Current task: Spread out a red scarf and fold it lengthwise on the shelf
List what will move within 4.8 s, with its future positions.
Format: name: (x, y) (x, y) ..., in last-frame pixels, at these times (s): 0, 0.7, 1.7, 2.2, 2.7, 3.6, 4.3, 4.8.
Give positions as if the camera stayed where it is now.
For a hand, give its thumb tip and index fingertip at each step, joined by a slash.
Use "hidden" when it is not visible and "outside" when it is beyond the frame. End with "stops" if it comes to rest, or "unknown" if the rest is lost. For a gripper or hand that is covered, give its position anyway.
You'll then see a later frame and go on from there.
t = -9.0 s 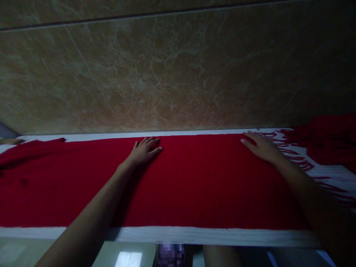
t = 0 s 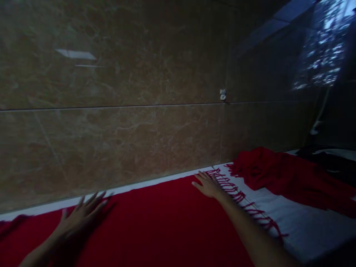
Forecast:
red fringed scarf: (133, 230) outside outside outside outside (131, 237) (126, 236) (126, 246)
left hand: (102, 216)/(109, 203) (108, 208)/(106, 196) (106, 206)/(105, 195) (98, 200)/(95, 205) (88, 204)/(75, 213) (110, 216)/(115, 200) (111, 209)/(107, 195) unknown
right hand: (192, 182)/(194, 174) (194, 184)/(196, 175) (196, 182)/(197, 174) (194, 178)/(199, 177) (199, 177)/(207, 181) (187, 184)/(189, 175) (190, 188)/(193, 177) (194, 179)/(204, 185)

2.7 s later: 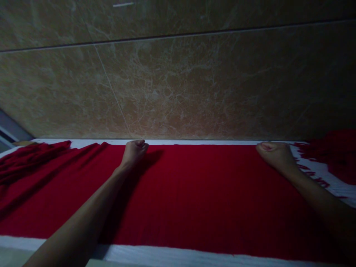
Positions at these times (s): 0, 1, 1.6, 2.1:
red fringed scarf: (164, 194) (177, 180) (173, 177) (175, 184)
left hand: (145, 146)/(137, 150) (160, 160)/(161, 149) (161, 155)/(156, 144) unknown
right hand: (260, 147)/(271, 154) (237, 152)/(237, 143) (239, 157)/(241, 147) (251, 148)/(265, 157)

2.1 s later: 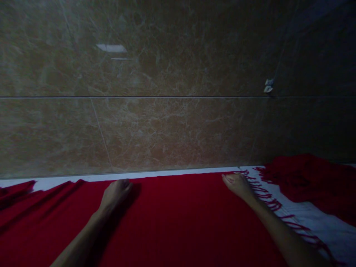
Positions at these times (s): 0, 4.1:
red fringed scarf: (156, 222) (149, 232)

